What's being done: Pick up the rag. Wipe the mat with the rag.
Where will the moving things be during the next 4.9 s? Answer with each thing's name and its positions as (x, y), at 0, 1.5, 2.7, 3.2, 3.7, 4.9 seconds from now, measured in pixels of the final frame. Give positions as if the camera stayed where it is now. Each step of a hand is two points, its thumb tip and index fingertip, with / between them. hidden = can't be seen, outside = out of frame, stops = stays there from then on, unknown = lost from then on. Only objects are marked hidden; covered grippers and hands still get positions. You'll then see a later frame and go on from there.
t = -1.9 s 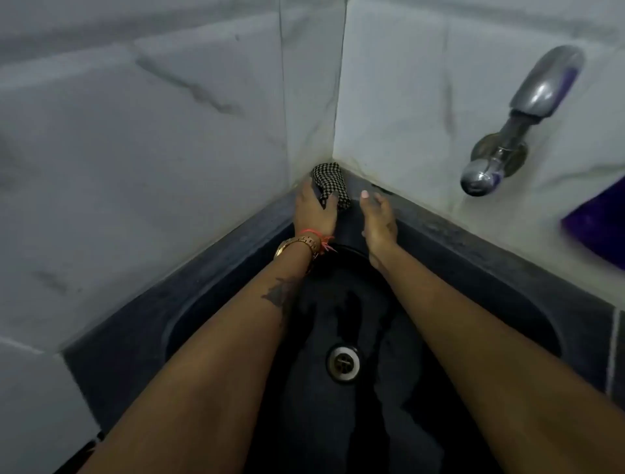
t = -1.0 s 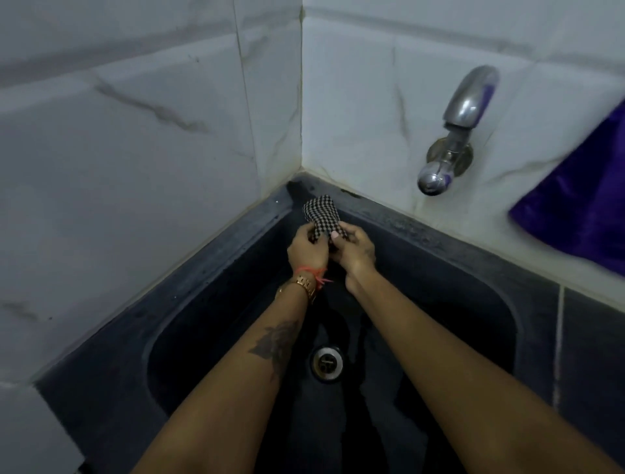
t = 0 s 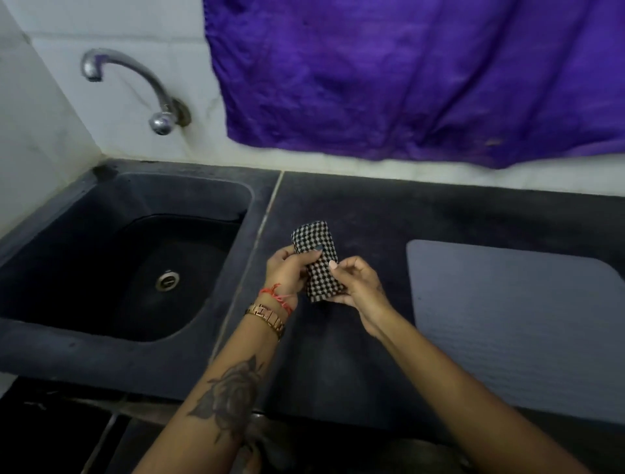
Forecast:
black-and-white checkered rag: (318, 260) outside (611, 291) (608, 276) (587, 264) (522, 254)
left hand: (321, 256)/(315, 249) (412, 288)/(390, 270) stops
right hand: (329, 264)/(333, 269) outside (619, 290)/(619, 278) (619, 276)/(615, 262) (598, 265)/(590, 254) (525, 268)/(530, 253)

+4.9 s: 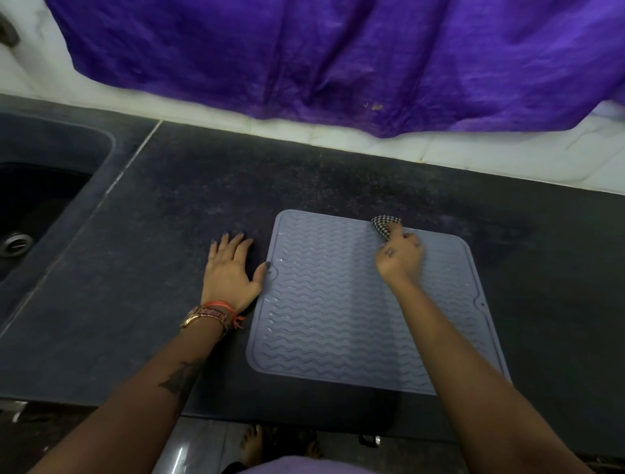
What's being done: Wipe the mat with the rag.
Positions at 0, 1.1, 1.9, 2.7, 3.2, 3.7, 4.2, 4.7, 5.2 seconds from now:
black-and-white checkered rag: (387, 230) (292, 218) (301, 251) (293, 263) (290, 220) (296, 274) (294, 228) (307, 227) (289, 272)
right hand: (386, 244)/(396, 228) (308, 228)/(289, 211) (305, 248)/(285, 234) (287, 261)/(280, 253) (282, 228)/(301, 211) (286, 275)/(283, 256) (283, 243)/(301, 208) (302, 238)/(301, 208) (291, 283)/(281, 252)

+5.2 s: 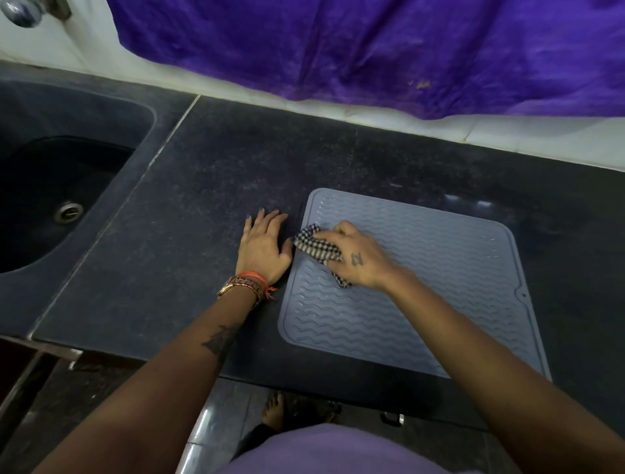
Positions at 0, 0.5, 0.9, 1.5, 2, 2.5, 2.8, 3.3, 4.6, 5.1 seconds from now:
black-and-white checkered rag: (321, 250) (325, 250) (325, 257) (328, 262) (306, 296) (329, 293) (313, 272) (310, 336) (336, 284) (292, 319)
right hand: (323, 261)/(313, 230) (329, 260)/(324, 229) (331, 265)/(320, 233) (324, 266)/(318, 235) (292, 295)/(296, 270) (325, 277)/(317, 269) (299, 274)/(306, 255) (300, 335)/(290, 322) (324, 275)/(323, 270) (297, 325)/(284, 295)

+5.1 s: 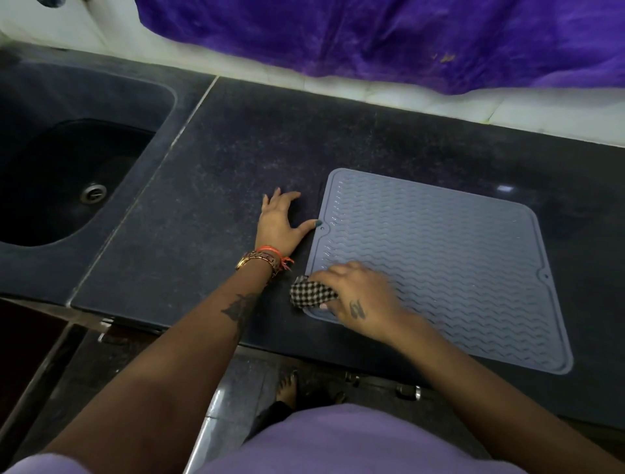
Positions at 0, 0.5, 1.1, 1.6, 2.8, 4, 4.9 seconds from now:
black-and-white checkered rag: (314, 293) (388, 318) (358, 323) (386, 315) (468, 340) (526, 310) (541, 283)
left hand: (318, 219)/(298, 193) (318, 220)/(300, 194) (317, 220)/(298, 194) (318, 220)/(299, 195) (316, 223)/(299, 198) (407, 236)/(394, 209) (424, 247)/(399, 216)
right hand: (319, 299)/(306, 270) (376, 323)/(360, 303) (352, 318)/(338, 301) (373, 298)/(364, 285) (484, 351)/(469, 321) (530, 305)/(539, 293) (532, 286)/(554, 275)

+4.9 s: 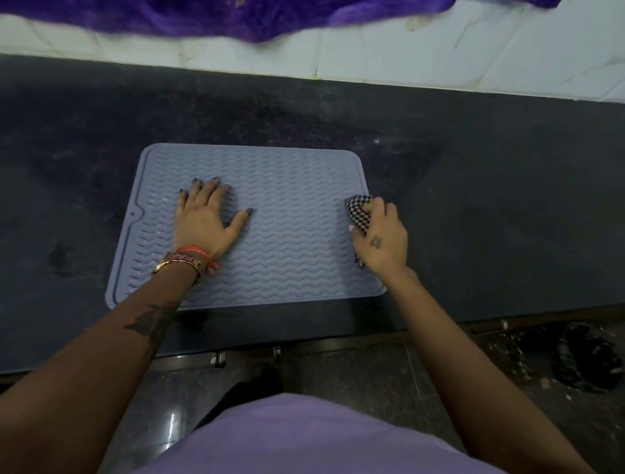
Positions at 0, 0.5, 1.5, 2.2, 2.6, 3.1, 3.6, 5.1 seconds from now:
black-and-white checkered rag: (359, 219) (358, 249) (399, 208) (290, 254) (338, 232) (310, 220) (339, 180) (286, 171)
left hand: (247, 209)/(224, 183) (247, 210)/(225, 184) (246, 209)/(225, 185) (246, 209)/(225, 185) (245, 209)/(225, 184) (245, 209)/(225, 185) (244, 208)/(225, 186) (153, 194)/(162, 168)
right hand: (352, 223)/(368, 208) (352, 261)/(368, 244) (406, 192)/(386, 191) (287, 271)/(297, 246) (337, 217)/(356, 207) (307, 233)/(316, 211) (330, 193)/(345, 175) (280, 170)/(290, 155)

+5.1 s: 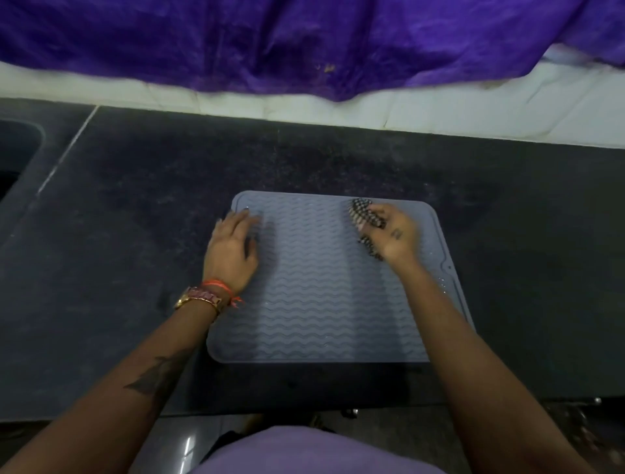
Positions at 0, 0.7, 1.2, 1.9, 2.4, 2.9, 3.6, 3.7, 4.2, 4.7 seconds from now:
black-and-white checkered rag: (367, 224) (355, 217) (434, 213) (291, 213) (366, 223) (289, 205) (244, 209) (245, 210) (260, 203) (247, 214)
left hand: (248, 243)/(256, 218) (230, 244)/(236, 220) (228, 243)/(233, 221) (228, 242)/(234, 219) (225, 239)/(222, 219) (218, 241)/(219, 224) (219, 242)/(219, 219) (219, 241)/(218, 218) (210, 235)/(211, 214) (211, 234)/(210, 215)
right hand: (363, 224)/(372, 209) (348, 232)/(363, 212) (428, 223)/(444, 211) (286, 230)/(299, 206) (358, 217)/(377, 210) (282, 199)/(297, 189) (235, 215)/(247, 192) (231, 206)/(242, 191) (258, 210)/(259, 189) (272, 218)/(247, 190)

